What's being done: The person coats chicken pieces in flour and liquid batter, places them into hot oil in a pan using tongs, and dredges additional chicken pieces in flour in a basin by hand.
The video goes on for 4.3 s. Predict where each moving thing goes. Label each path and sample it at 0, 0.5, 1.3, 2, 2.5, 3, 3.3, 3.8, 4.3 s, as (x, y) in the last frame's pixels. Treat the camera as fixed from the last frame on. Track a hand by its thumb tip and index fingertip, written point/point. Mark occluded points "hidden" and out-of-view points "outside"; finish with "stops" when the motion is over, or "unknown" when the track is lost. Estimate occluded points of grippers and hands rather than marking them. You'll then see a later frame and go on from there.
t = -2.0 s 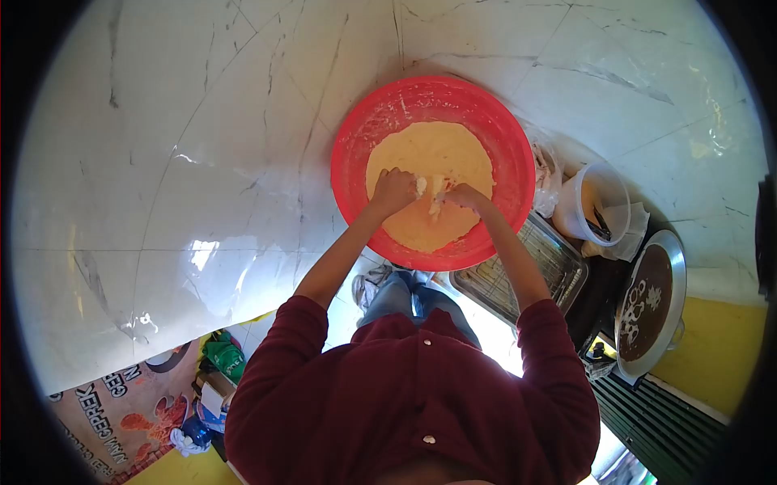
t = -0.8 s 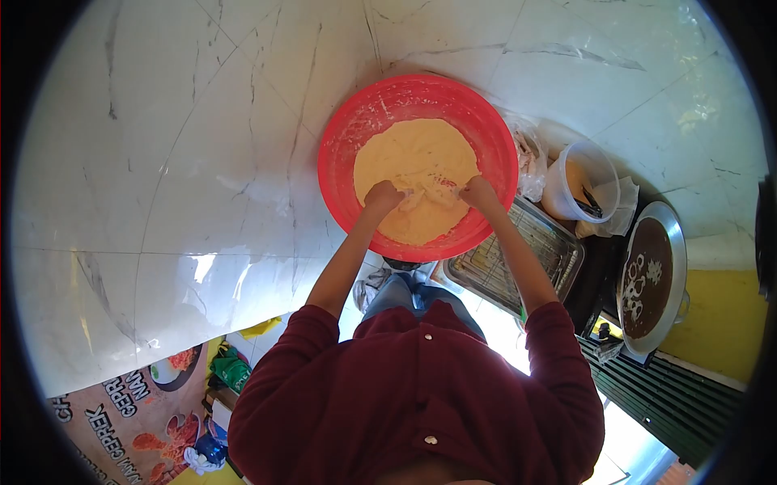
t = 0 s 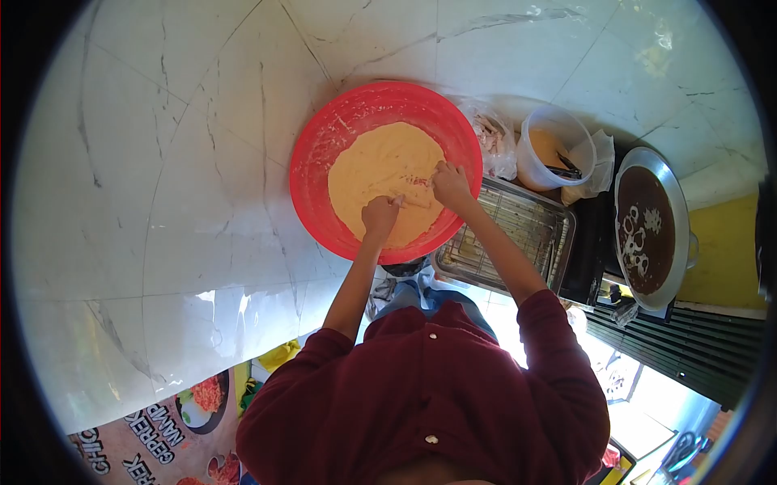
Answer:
black tongs: (565, 169) (565, 169) (550, 169) (570, 153) (567, 173) (574, 169) (577, 164) (496, 166) (442, 195)
left hand: (403, 201)/(391, 205) (440, 190)/(428, 183) (535, 158)/(539, 141) (533, 151)/(533, 134) (533, 152)/(534, 134) (532, 151)/(532, 135) (529, 151)/(529, 135) (401, 186)/(400, 178) (373, 222)/(368, 213)
right hand: (432, 185)/(438, 180) (499, 172)/(498, 163) (552, 176)/(559, 167) (577, 166)/(581, 144) (579, 180)/(585, 168) (579, 179)/(587, 167) (583, 179)/(592, 168) (514, 184)/(516, 168) (456, 201)/(455, 189)

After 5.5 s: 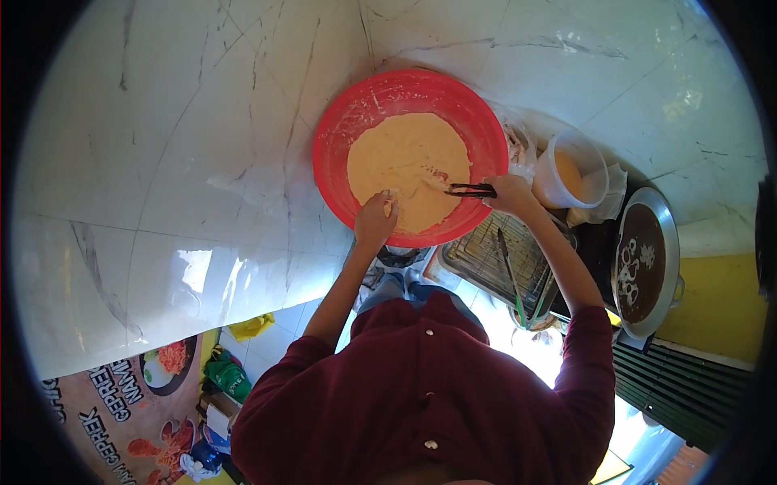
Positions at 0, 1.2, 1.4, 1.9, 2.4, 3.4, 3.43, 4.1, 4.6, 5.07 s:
black tongs: (474, 190) (469, 188) (473, 190) (478, 193) (479, 189) (561, 189) (568, 187) (592, 173) (572, 180) (591, 171)
flour-coated chicken foot: (435, 183) (431, 179) (429, 177) (431, 176) (432, 177) (502, 148) (515, 147) (578, 170) (573, 168) (568, 166)
right hand: (490, 200)/(491, 191) (484, 200)/(484, 189) (487, 204)/(489, 192) (491, 208)/(493, 198) (492, 204)/(496, 195) (576, 209)/(568, 208) (584, 210)/(577, 208) (592, 187)/(598, 185) (577, 189)/(580, 185) (593, 184)/(602, 181)

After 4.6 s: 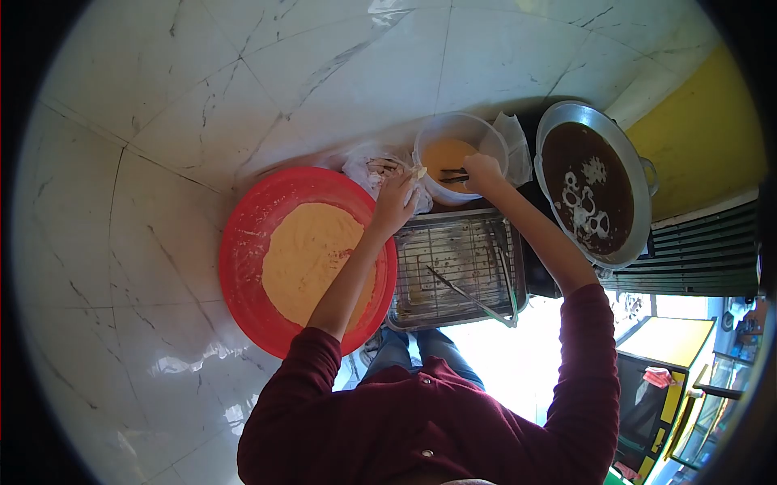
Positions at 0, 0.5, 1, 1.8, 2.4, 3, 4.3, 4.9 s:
black tongs: (459, 176) (470, 154) (486, 157) (488, 199) (493, 215) (489, 215) (309, 278) (326, 280)
flour-coated chicken foot: (457, 155) (451, 157) (445, 150) (448, 165) (449, 165) (444, 158) (301, 254) (302, 254)
left hand: (416, 191)/(415, 175) (417, 192)/(414, 176) (413, 195)/(404, 194) (415, 200)/(410, 184) (416, 199)/(413, 181) (395, 220)/(390, 203) (301, 337)/(294, 333) (304, 336)/(295, 328)
right hand: (470, 181)/(470, 174) (481, 168)/(490, 154) (499, 177)/(508, 167) (500, 221)/(499, 218) (505, 226)/(498, 229) (505, 232)/(498, 232) (325, 282)/(320, 268) (343, 284)/(339, 271)

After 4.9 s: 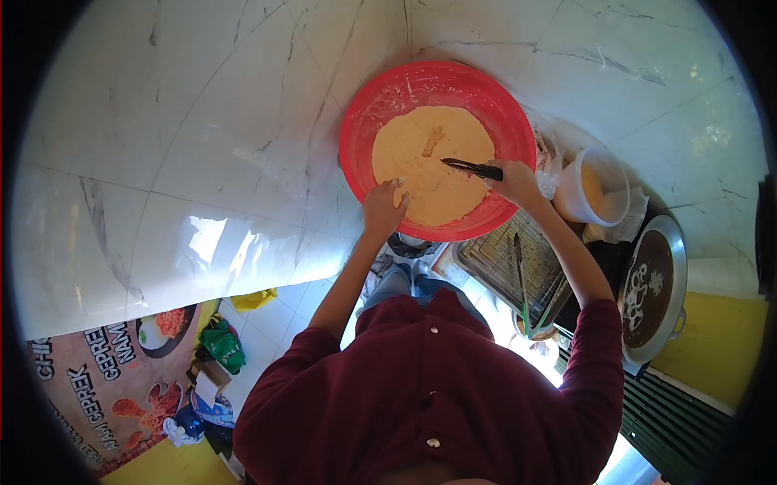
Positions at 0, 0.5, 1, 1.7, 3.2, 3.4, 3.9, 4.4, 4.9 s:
black tongs: (475, 169) (498, 171) (516, 176) (500, 195) (514, 203) (550, 205) (629, 213) (590, 196) (616, 192)
flour-coated chicken foot: hidden hidden (448, 181) (454, 197) (469, 169) (513, 161) (617, 187) (579, 185) (600, 164)
left hand: (406, 194)/(403, 182) (415, 199)/(410, 188) (442, 182)/(437, 172) (420, 197)/(413, 187) (414, 192)/(408, 179) (439, 188)/(435, 174) (549, 184)/(551, 172) (573, 182)/(576, 169) (569, 179)/(568, 167)
right hand: (486, 182)/(490, 172) (508, 190)/(515, 173) (524, 196)/(534, 181) (512, 210)/(518, 197) (531, 220)/(531, 219) (568, 229)/(563, 226) (631, 231)/(637, 231) (598, 208)/(604, 206) (616, 205)/(617, 211)

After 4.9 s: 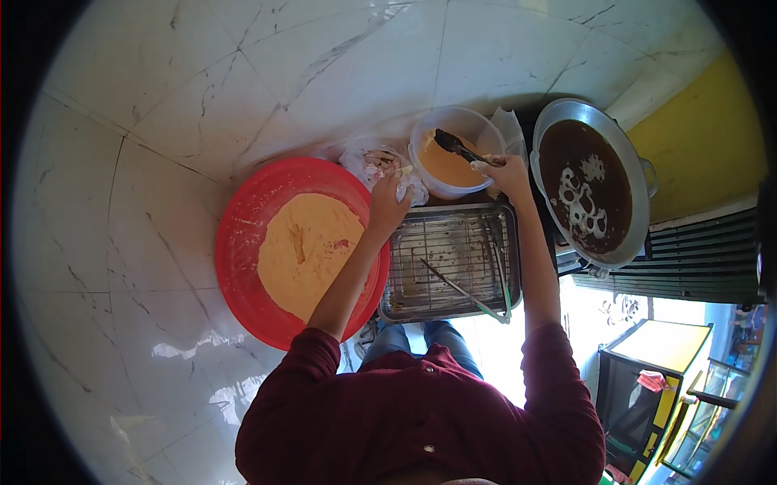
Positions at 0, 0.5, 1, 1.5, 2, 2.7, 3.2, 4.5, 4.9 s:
black tongs: (467, 150) (456, 171) (425, 181) (324, 282) (389, 211) (455, 179) stops
flour-coated chicken foot: (430, 141) (420, 151) (372, 163) (310, 288) (307, 298) (307, 298) (307, 298) hidden hidden
left hand: (410, 188)/(402, 177) (403, 192)/(394, 185) (348, 257)/(343, 243) (292, 326)/(288, 319) (320, 275)/(317, 265) (410, 198)/(399, 184) (301, 287)/(290, 283) (298, 287)/(291, 285) (294, 276)/(292, 275)
right hand: (474, 168)/(484, 166) (470, 187)/(478, 186) (458, 207)/(457, 202) (337, 294)/(341, 277) (405, 231)/(413, 214) (455, 166)/(461, 153) (323, 245)/(326, 239) (324, 225)/(331, 219) (320, 237)/(319, 234)

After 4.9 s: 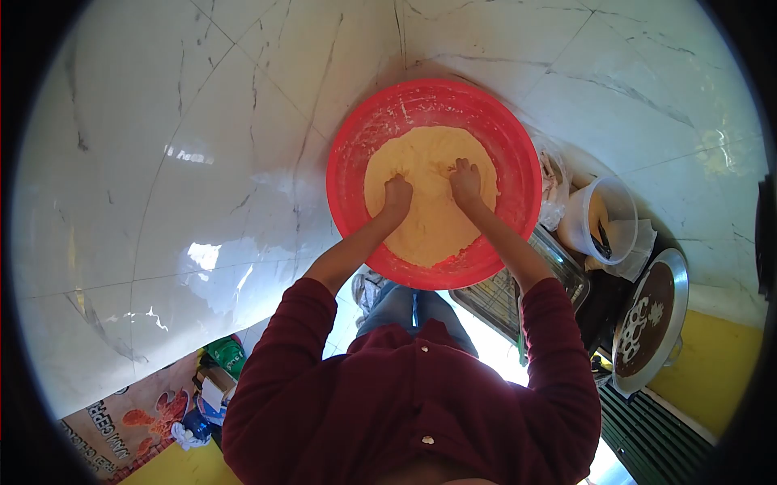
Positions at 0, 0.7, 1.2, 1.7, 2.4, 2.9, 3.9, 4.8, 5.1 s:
left hand: (401, 191)/(399, 188) (399, 219)/(388, 208) (397, 220)/(392, 211) (385, 176)/(382, 173) (404, 220)/(394, 213) (397, 218)/(390, 203) (419, 228)/(405, 229) (402, 217)/(388, 209) (402, 234)/(395, 223)
right hand: (457, 181)/(457, 178) (474, 213)/(480, 203) (462, 219)/(466, 211) (478, 158)/(477, 155) (463, 226)/(465, 223) (457, 225)/(460, 214) (458, 230)/(458, 227) (454, 219)/(468, 216) (452, 237)/(462, 225)

